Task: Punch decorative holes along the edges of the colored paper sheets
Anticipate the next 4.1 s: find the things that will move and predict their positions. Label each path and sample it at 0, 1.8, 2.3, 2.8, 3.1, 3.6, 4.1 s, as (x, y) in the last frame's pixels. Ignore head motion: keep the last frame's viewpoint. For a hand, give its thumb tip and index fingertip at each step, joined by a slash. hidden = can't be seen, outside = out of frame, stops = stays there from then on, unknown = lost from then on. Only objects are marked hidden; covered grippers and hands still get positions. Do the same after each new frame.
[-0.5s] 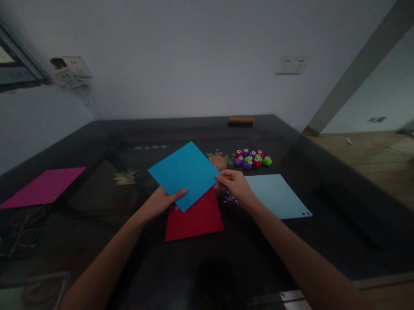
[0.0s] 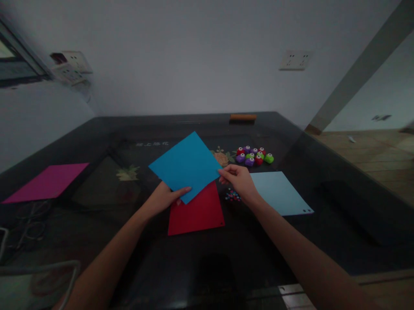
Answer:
bright blue paper sheet: (187, 167) (159, 151) (151, 149) (160, 155) (183, 168) (193, 171) (194, 177)
purple craft hole punch: (200, 155) (200, 155) (202, 156) (213, 163) (224, 169) (236, 187) (239, 182)
left hand: (190, 188)/(179, 199) (173, 170)/(172, 174) (168, 168)/(167, 168) (178, 174)/(175, 171) (196, 187)/(194, 191) (205, 194)/(203, 209) (208, 197)/(205, 223)

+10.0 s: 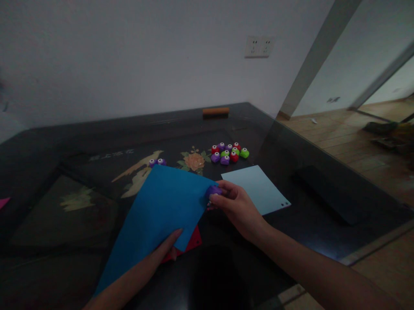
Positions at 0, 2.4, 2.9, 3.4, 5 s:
bright blue paper sheet: (163, 215) hidden hidden hidden (155, 197)
purple craft hole punch: (214, 194) (213, 190) (215, 183) (218, 184) (213, 194)
right hand: (209, 198)/(210, 190) (210, 195)/(208, 183) (218, 180)/(210, 181) (221, 175)/(208, 184) (208, 194)/(209, 197)

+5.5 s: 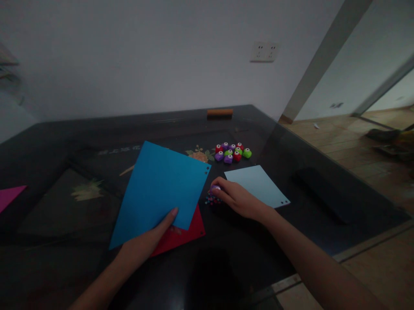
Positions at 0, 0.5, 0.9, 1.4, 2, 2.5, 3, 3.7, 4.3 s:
bright blue paper sheet: (163, 189) (165, 182) (165, 173) (162, 173) (166, 174) (169, 175) (196, 195) (199, 192) (224, 174)
purple craft hole punch: (215, 189) (219, 183) (223, 178) (228, 157) (227, 160) stops
left hand: (165, 232)/(165, 216) (170, 210)/(168, 207) (167, 199)/(162, 207) (164, 199)/(160, 206) (166, 199)/(163, 204) (169, 201)/(165, 208) (187, 217)/(186, 218) (179, 208)/(181, 209) (204, 187)/(199, 181)
right hand: (213, 190)/(211, 192) (217, 183)/(211, 176) (219, 186)/(216, 172) (226, 163)/(227, 158) (226, 164)/(226, 159) (232, 164)/(234, 158) (226, 183)/(222, 178) (226, 187)/(226, 180) (249, 172)/(249, 167)

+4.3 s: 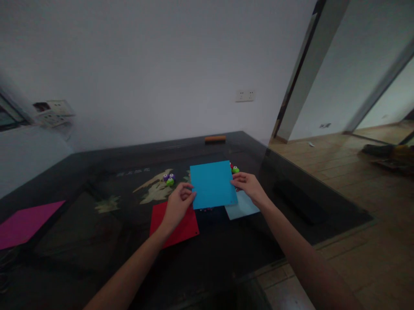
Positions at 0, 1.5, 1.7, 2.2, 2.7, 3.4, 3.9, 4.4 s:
bright blue paper sheet: (213, 184) (241, 199) stops
left hand: (197, 193)/(194, 189) (228, 202)/(229, 200) (226, 195)/(222, 185) (225, 194)/(219, 181) (228, 194)/(223, 181) (187, 193)/(190, 185) (157, 203)/(161, 199) (155, 202)/(157, 199)
right hand: (230, 182)/(231, 179) (256, 190)/(254, 184) (258, 189)/(256, 185) (258, 190)/(253, 188) (258, 191)/(253, 188) (258, 185)/(255, 184) (245, 180)/(243, 176) (244, 178)/(237, 177)

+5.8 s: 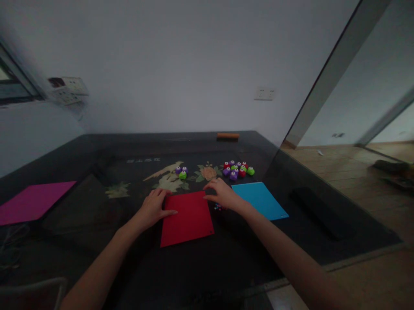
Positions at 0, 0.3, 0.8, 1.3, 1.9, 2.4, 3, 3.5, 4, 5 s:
red paper sheet: (187, 217) (187, 217) (187, 217) (186, 215) (182, 207) (186, 192) (202, 183) (224, 175) (228, 170) (230, 168)
left hand: (176, 211)/(172, 196) (177, 211)/(174, 194) (176, 208)/(175, 195) (176, 201)/(173, 194) (170, 195)/(172, 192) (173, 194)/(175, 191) (174, 193)/(176, 200) (171, 190)/(174, 188) (184, 176)/(185, 170) (194, 176)/(192, 169)
right hand: (207, 197)/(206, 190) (197, 206)/(198, 192) (198, 206)/(199, 192) (198, 204)/(197, 192) (198, 194)/(200, 182) (200, 193)/(200, 193) (213, 193)/(213, 191) (230, 190)/(228, 184) (231, 185)/(230, 179) (230, 185)/(229, 180)

